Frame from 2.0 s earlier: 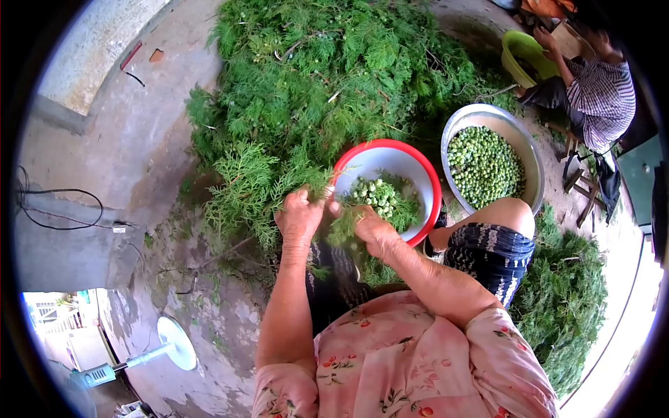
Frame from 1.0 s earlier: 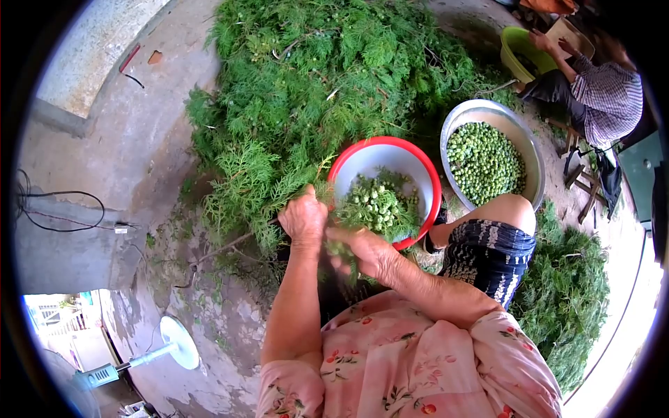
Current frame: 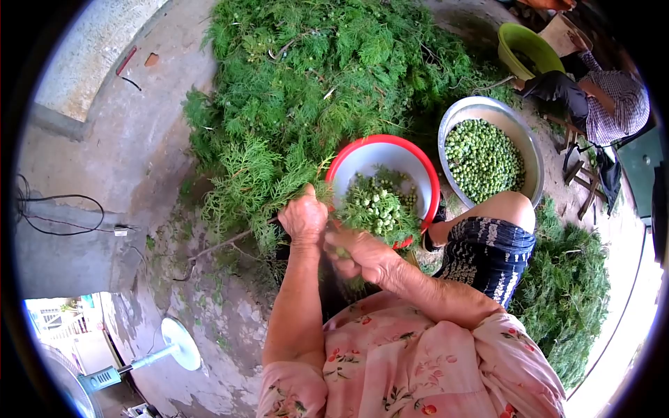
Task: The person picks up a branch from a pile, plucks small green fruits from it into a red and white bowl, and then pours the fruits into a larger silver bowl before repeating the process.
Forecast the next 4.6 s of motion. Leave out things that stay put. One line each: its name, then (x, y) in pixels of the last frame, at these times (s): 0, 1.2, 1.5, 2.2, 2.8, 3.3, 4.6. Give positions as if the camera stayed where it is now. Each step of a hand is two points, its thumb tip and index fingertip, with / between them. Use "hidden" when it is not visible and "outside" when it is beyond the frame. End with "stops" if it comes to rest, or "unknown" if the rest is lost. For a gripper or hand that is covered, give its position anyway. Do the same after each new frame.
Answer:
leafy cypress branch with green fruits: (290, 185) (281, 131) (308, 112) (316, 104) (318, 100) (285, 103) (317, 95)
left hand: (313, 198)/(310, 194) (331, 129)/(307, 134) (343, 114)/(328, 120) (347, 106)/(333, 111) (351, 100)/(338, 104) (301, 90)/(293, 96) (333, 88)/(333, 101)
right hand: (329, 234)/(330, 245) (338, 164)/(341, 165) (356, 158)/(356, 156) (369, 145)/(379, 146) (387, 155)/(396, 150) (387, 167)/(382, 157) (382, 153)/(381, 147)

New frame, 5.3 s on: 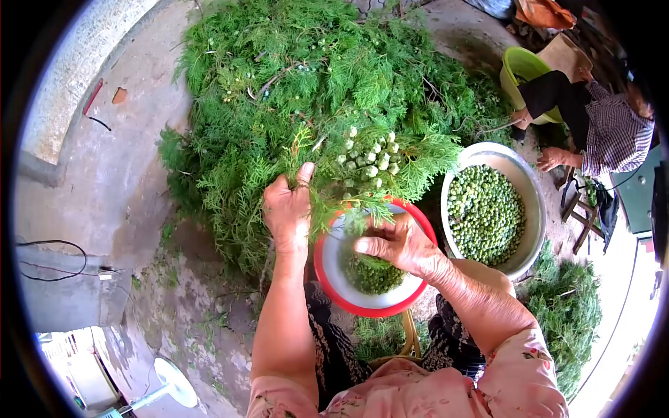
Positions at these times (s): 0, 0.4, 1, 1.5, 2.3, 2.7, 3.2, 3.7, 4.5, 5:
leafy cypress branch with green fruits: (293, 178) (291, 179) (297, 179) (269, 180) (308, 179) (316, 178) (313, 185) (304, 184) (297, 201) (298, 176)
left hand: (309, 165)/(307, 171) (316, 167)/(311, 176) (328, 168)/(321, 174) (290, 168)/(284, 177) (334, 171)/(330, 171) (346, 202)/(347, 175) (351, 208)/(343, 193) (343, 200)/(335, 187) (369, 223)/(378, 217) (361, 206)/(367, 198)
right hand: (356, 243)/(353, 227) (359, 258)/(354, 251) (374, 274)/(372, 268) (368, 275)/(353, 260) (357, 216)/(357, 202) (367, 205)/(362, 193) (361, 213)/(353, 202) (361, 218)/(354, 197) (382, 236)/(385, 214) (374, 213)/(380, 201)

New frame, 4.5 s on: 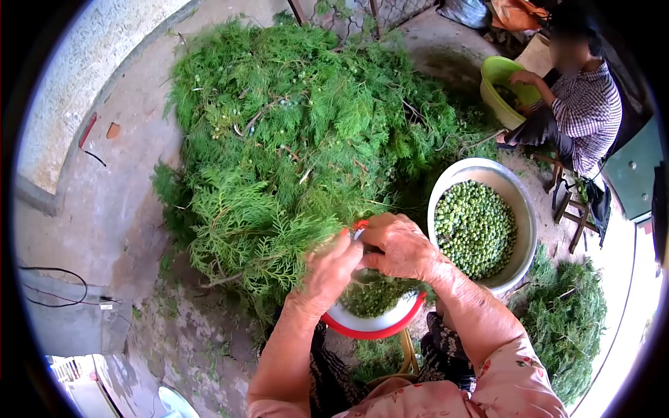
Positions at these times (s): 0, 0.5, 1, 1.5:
leafy cypress branch with green fruits: (282, 238) (281, 216) (278, 270) (269, 311)
left hand: (350, 255)/(357, 249) (341, 240)/(345, 231) (326, 297)/(329, 294) (329, 327)/(313, 309)
right hand: (363, 265)/(366, 244) (354, 244)/(359, 233) (344, 275)/(343, 271) (320, 328)/(316, 319)

